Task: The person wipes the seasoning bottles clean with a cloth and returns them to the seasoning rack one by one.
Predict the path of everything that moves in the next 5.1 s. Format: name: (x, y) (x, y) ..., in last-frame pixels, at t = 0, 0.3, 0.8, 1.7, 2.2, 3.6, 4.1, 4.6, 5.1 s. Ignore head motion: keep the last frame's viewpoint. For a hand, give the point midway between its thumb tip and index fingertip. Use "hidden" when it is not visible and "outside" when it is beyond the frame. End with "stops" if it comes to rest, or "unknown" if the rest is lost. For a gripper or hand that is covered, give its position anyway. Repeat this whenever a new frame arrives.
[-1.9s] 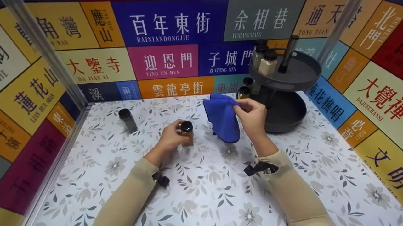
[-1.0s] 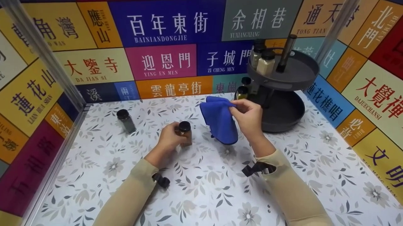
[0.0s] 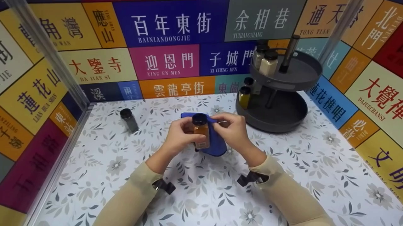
orange seasoning bottle with black cap: (201, 132) (202, 132) (202, 133) (190, 122) (198, 129) (201, 130) (201, 131) (191, 122) (194, 124)
blue cloth: (214, 138) (215, 138) (216, 138) (203, 145) (212, 142) (215, 141) (215, 139) (204, 147) (208, 147)
left hand: (207, 127) (208, 126) (208, 129) (197, 115) (205, 124) (208, 126) (208, 127) (199, 117) (201, 118)
right hand: (215, 117) (215, 119) (215, 119) (208, 130) (213, 122) (215, 120) (215, 119) (209, 128) (211, 126)

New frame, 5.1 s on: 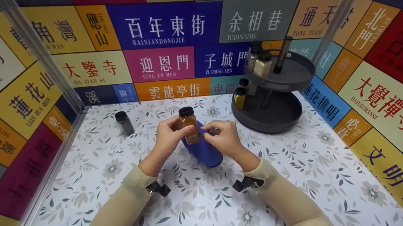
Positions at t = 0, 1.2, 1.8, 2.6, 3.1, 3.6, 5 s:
orange seasoning bottle with black cap: (190, 126) (191, 126) (199, 134) (197, 133) (187, 123) stops
blue cloth: (203, 149) (202, 150) (212, 140) (211, 141) (199, 150) stops
left hand: (197, 119) (197, 120) (205, 129) (204, 127) (193, 118) stops

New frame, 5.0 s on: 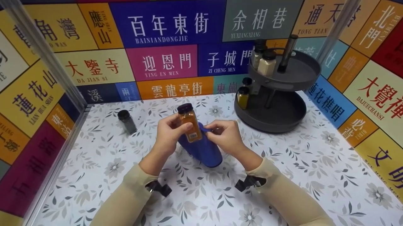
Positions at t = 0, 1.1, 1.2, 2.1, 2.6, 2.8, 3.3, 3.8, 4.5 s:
orange seasoning bottle with black cap: (190, 123) (191, 124) (187, 121) (188, 133) (188, 135) (189, 135) (189, 135) (190, 133) (203, 135)
blue cloth: (203, 148) (206, 145) (203, 146) (220, 122) (219, 122) (218, 123) (217, 124) (216, 125) (216, 140)
left hand: (196, 117) (198, 119) (194, 116) (193, 131) (195, 131) (198, 130) (194, 128) (195, 129) (208, 129)
right hand: (209, 128) (209, 127) (207, 129) (231, 105) (231, 105) (231, 106) (229, 107) (227, 108) (215, 118)

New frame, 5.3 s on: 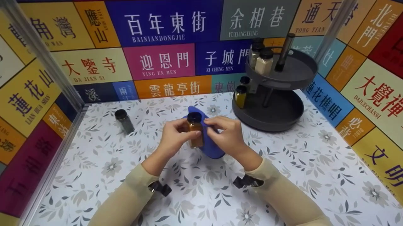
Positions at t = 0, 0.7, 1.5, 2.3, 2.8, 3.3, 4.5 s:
orange seasoning bottle with black cap: (196, 130) (190, 125) (197, 130) (190, 124) (184, 120) (197, 131) (182, 119)
blue cloth: (210, 139) (206, 143) (211, 141) (205, 147) (199, 148) (211, 142) (196, 148)
left hand: (202, 125) (196, 119) (203, 127) (195, 121) (192, 114) (203, 126) (188, 112)
right hand: (210, 121) (205, 127) (211, 121) (207, 126) (205, 129) (211, 121) (203, 130)

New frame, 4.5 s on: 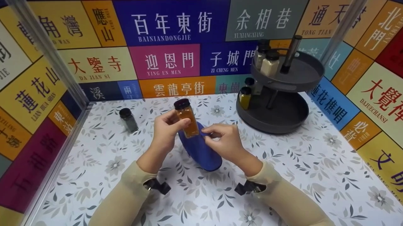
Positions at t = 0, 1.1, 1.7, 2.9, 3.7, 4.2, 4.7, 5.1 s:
orange seasoning bottle with black cap: (187, 119) (203, 134) (199, 130) (200, 130) (200, 130) (187, 118) (192, 122) (202, 134)
blue cloth: (201, 149) (217, 142) (212, 138) (215, 146) (213, 137) (201, 146) (203, 148) (216, 144)
left hand: (193, 112) (209, 129) (205, 125) (206, 125) (207, 124) (193, 112) (199, 117) (209, 127)
right hand: (208, 130) (216, 121) (214, 123) (215, 123) (214, 123) (206, 133) (210, 128) (216, 121)

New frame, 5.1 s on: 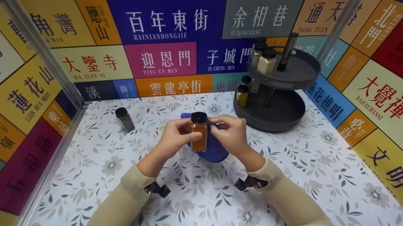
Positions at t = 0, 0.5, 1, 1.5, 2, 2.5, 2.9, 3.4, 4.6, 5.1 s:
orange seasoning bottle with black cap: (199, 132) (197, 128) (203, 134) (192, 131) (184, 133) (183, 133) (181, 132) (191, 126) (196, 126) (185, 118)
blue cloth: (213, 143) (211, 139) (216, 140) (217, 126) (224, 120) (221, 124) (219, 125) (218, 126) (208, 139) (201, 143)
left hand: (206, 126) (205, 125) (210, 127) (197, 127) (189, 129) (189, 128) (186, 129) (197, 122) (203, 121) (192, 112)
right hand: (213, 120) (213, 120) (217, 115) (229, 105) (236, 99) (233, 102) (231, 103) (228, 105) (211, 121) (206, 128)

